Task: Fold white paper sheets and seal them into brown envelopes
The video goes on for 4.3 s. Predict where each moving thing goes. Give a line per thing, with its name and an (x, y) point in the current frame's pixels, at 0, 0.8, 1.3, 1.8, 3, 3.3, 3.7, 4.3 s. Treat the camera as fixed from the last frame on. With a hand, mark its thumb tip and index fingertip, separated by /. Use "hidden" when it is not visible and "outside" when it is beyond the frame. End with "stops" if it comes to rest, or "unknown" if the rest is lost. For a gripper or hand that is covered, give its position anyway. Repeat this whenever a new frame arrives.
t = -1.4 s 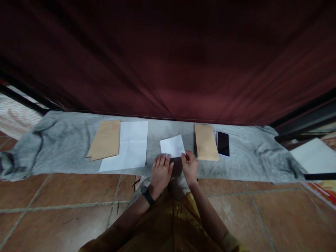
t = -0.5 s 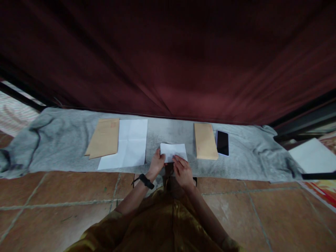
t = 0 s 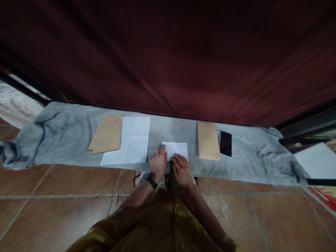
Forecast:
left hand: (166, 153)/(164, 146) (170, 172)/(169, 161) (170, 174)/(168, 160) (170, 174)/(168, 160) (169, 158)/(168, 148) (169, 155)/(168, 146) (171, 165)/(172, 154) (173, 166)/(172, 154)
right hand: (175, 165)/(172, 158) (171, 167)/(169, 159) (182, 169)/(180, 159) (178, 167)/(176, 157) (173, 164)/(170, 156) (173, 164)/(171, 157) (173, 162)/(171, 154) (179, 153)/(179, 145)

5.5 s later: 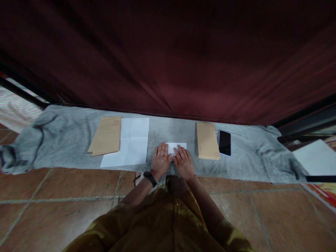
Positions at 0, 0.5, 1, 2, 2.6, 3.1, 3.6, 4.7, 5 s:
brown envelope: (107, 136) (107, 136) (107, 136) (107, 136) (107, 136) (107, 136) (87, 127) (151, 152) (147, 156)
left hand: (170, 156)/(168, 145) (167, 156)/(164, 146) (161, 160)/(164, 149) (170, 172)/(170, 159) (122, 146)/(111, 141) (110, 147)/(94, 147) (96, 143)/(92, 145) unknown
right hand: (174, 158)/(174, 149) (181, 159)/(182, 149) (183, 159)/(183, 150) (174, 166)/(173, 156) (176, 162)/(175, 154) (177, 162)/(175, 154) (177, 162)/(175, 154) (168, 160)/(167, 160) (165, 162)/(163, 162)

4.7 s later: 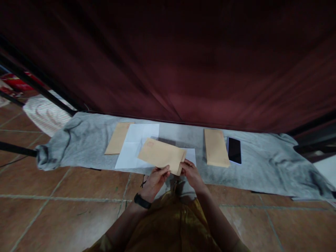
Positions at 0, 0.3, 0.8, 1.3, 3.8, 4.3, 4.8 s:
brown envelope: (162, 155) (158, 159) (159, 161) (157, 167) (182, 192) (175, 184) (160, 161)
right hand: (178, 163)/(177, 163) (175, 166)/(172, 166) (178, 166)/(175, 165) (177, 168)/(173, 167) (171, 191)/(166, 178) unknown

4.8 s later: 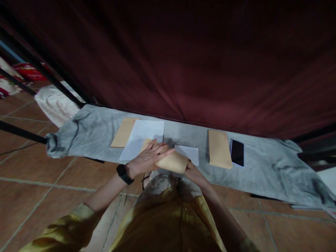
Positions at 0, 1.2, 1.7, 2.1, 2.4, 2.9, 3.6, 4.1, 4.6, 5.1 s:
brown envelope: (164, 157) (151, 152) (152, 150) stops
left hand: (158, 165)/(174, 150) (160, 163)/(168, 144) (161, 162)/(171, 143) (160, 162)/(172, 145) (160, 161)/(172, 145) (159, 160)/(169, 141) stops
right hand: (175, 164)/(172, 161) (170, 162)/(167, 163) (187, 163)/(185, 156) (187, 163)/(185, 155) (182, 164)/(181, 155) (179, 161)/(178, 153) (189, 161)/(192, 153) (194, 159)/(199, 153) (195, 158)/(196, 158) (200, 159)/(201, 160)

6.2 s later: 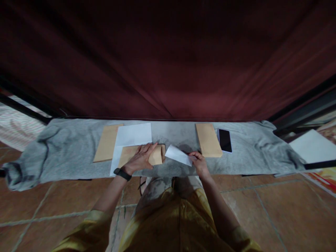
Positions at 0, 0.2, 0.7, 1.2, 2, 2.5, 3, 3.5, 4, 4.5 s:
folded white paper: (179, 155) (176, 156) (172, 156) (171, 155) (167, 157) (166, 157) (167, 151) hidden hidden hidden
brown envelope: (141, 155) (141, 155) (141, 155) (141, 155) (143, 156) (144, 157) (146, 157) (145, 156) (150, 150) (175, 140)
left hand: (151, 166)/(156, 144) (151, 166)/(156, 143) (152, 166)/(155, 143) (152, 166)/(156, 144) (153, 167)/(158, 144) (155, 168)/(160, 145) (156, 168)/(161, 145) (155, 168)/(160, 146) (156, 163)/(165, 145) (174, 158)/(165, 150)
right hand: (190, 157)/(190, 156) (187, 157)/(186, 156) (184, 157)/(178, 156) (184, 153)/(179, 152) (171, 157)/(169, 157) (168, 157)/(165, 157) (166, 156)/(166, 156) (167, 155)/(169, 151) (169, 154)/(167, 154) (181, 150)/(181, 154)

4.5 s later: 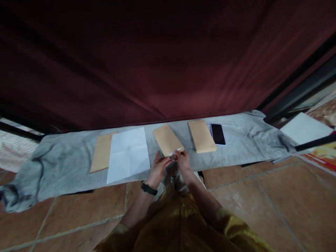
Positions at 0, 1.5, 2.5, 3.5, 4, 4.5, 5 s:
right hand: (175, 149)/(176, 153) (179, 149)/(178, 149) (178, 151)/(176, 150) (176, 157)/(176, 156) (176, 157)/(177, 155) (177, 157)/(177, 154) (176, 163)/(172, 158)

